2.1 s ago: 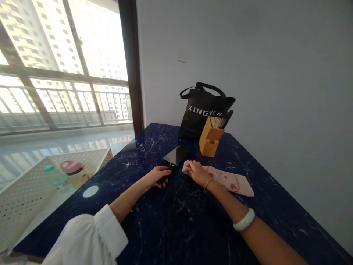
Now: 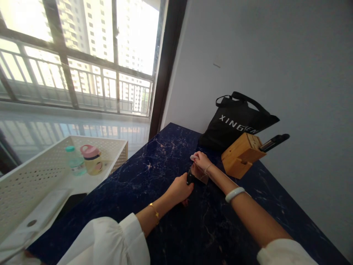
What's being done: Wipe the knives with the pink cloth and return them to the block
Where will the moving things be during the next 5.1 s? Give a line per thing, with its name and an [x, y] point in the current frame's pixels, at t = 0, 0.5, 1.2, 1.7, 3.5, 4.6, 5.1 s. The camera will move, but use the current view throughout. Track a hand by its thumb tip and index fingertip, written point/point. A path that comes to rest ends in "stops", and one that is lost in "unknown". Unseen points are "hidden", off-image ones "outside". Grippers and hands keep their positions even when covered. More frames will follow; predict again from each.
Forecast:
cleaver with black handle: [196, 172] [193, 175] [198, 170] [200, 170] hidden [203, 177] [203, 176]
pink patterned cloth: [195, 159] [219, 184] [234, 196] [234, 181] [246, 204] [248, 211] [249, 212]
right hand: [196, 159]/[195, 158] [192, 166]/[191, 163] [196, 175]/[197, 173] [204, 157]/[204, 155] [201, 175]/[201, 171] [207, 185]/[208, 181] [209, 183]/[210, 180]

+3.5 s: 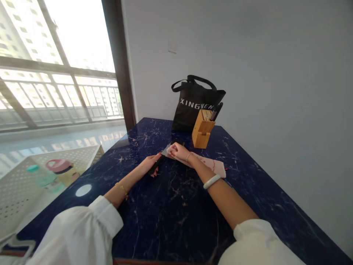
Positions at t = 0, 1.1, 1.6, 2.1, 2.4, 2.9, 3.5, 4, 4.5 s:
cleaver with black handle: hidden [168, 153] [169, 153] [171, 151] [165, 152] [151, 161] [168, 155] [168, 153] [166, 146]
pink patterned cloth: [207, 164] [208, 168] [209, 169] [192, 171] [188, 173] [171, 172] [190, 177] [192, 178] [187, 169]
right hand: [171, 153]/[171, 151] [176, 159]/[176, 157] [177, 157]/[178, 155] [156, 155]/[156, 155] [152, 154]/[151, 153] [150, 156]/[149, 156] [156, 157]/[156, 154] [154, 162]/[153, 161] [185, 141]/[185, 140]

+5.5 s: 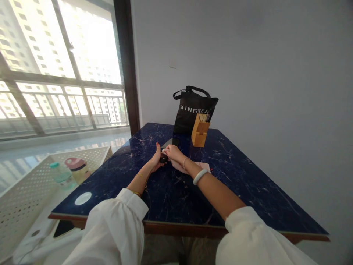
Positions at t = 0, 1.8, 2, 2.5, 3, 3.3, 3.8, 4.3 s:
cleaver with black handle: [169, 146] [170, 145] [170, 144] [168, 140] [175, 132] [193, 114] [215, 96] [214, 94]
pink patterned cloth: [188, 166] [188, 168] [187, 169] [198, 171] [196, 166] stops
left hand: [158, 144]/[170, 155] [171, 156]/[170, 155] [170, 155]/[169, 155] [170, 153]/[167, 152] [177, 145]/[167, 139] [182, 141]/[183, 140] [177, 162]/[177, 163] [178, 163]/[177, 163]
right hand: [166, 153]/[165, 154] [171, 148]/[171, 148] [171, 151]/[170, 150] [175, 152]/[172, 144] [174, 148]/[169, 142] [196, 118]/[191, 113] [223, 90]/[223, 90] [219, 84]/[221, 86]

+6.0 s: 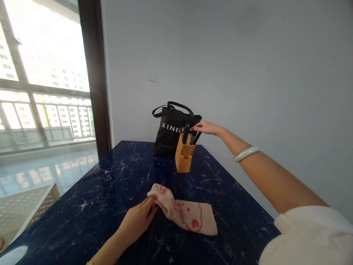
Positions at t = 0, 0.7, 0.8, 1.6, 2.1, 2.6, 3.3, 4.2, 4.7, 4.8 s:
pink patterned cloth: [183, 211] [183, 211] [183, 211] [189, 208] [206, 196] [189, 194] [188, 199] [182, 184] [188, 198] [188, 198]
slim knife with black and steel handle: [194, 135] [214, 87] [213, 80] [137, 180] [148, 179] [154, 185] [153, 188] stops
left hand: [155, 207]/[155, 209] [155, 206]/[154, 212] [155, 207]/[154, 211] [144, 185]/[147, 188] [147, 190]/[149, 195] [152, 192]/[152, 200] [153, 196]/[149, 202] [152, 198]/[151, 201] [153, 197]/[149, 202] [153, 197]/[148, 203]
right hand: [192, 130]/[192, 131] [233, 51]/[227, 57] [242, 47]/[237, 49] [167, 214]/[164, 198] [179, 180]/[179, 177] [156, 185]/[155, 186] [152, 189]/[152, 191] [162, 169]/[162, 169] [152, 190]/[151, 190] [152, 190]/[151, 190]

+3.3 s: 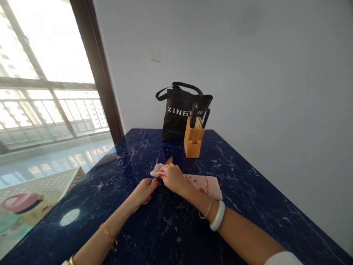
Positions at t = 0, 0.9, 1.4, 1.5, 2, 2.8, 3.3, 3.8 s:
pink patterned cloth: [196, 184] [191, 169] [197, 184] [197, 183] [199, 183] [197, 183] [188, 179] [184, 171]
right hand: [160, 174]/[160, 175] [170, 154]/[170, 155] [159, 174]/[159, 174] [160, 174]/[159, 175] [165, 172]/[164, 171] [156, 174]/[158, 174] [168, 169]/[167, 168] [171, 159]/[170, 158]

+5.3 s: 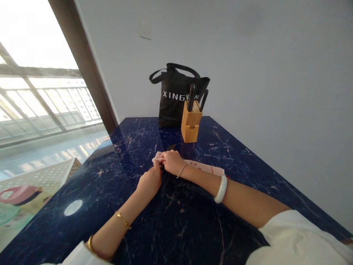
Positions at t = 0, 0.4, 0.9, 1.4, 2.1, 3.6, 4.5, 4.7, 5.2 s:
pink patterned cloth: [196, 166] [192, 170] [191, 166] [199, 166] [191, 165] [192, 163] [189, 172] [190, 170] [188, 164]
slim knife with black and steel handle: [164, 162] [164, 158] [164, 159] [164, 161] [165, 156] [165, 157] [154, 156] [152, 156] [154, 159]
left hand: [162, 170]/[160, 165] [161, 171]/[160, 169] [161, 170]/[159, 169] [162, 170]/[159, 167] [161, 170]/[159, 168] [161, 168]/[158, 168] [136, 153]/[147, 167] [139, 154]/[151, 162] [157, 165]/[160, 157]
right hand: [161, 160]/[162, 160] [167, 149]/[169, 150] [169, 149]/[169, 149] [164, 162]/[164, 163] [169, 142]/[171, 145] [174, 142]/[174, 142] [148, 168]/[144, 168] [152, 162]/[150, 162] [159, 153]/[157, 153]

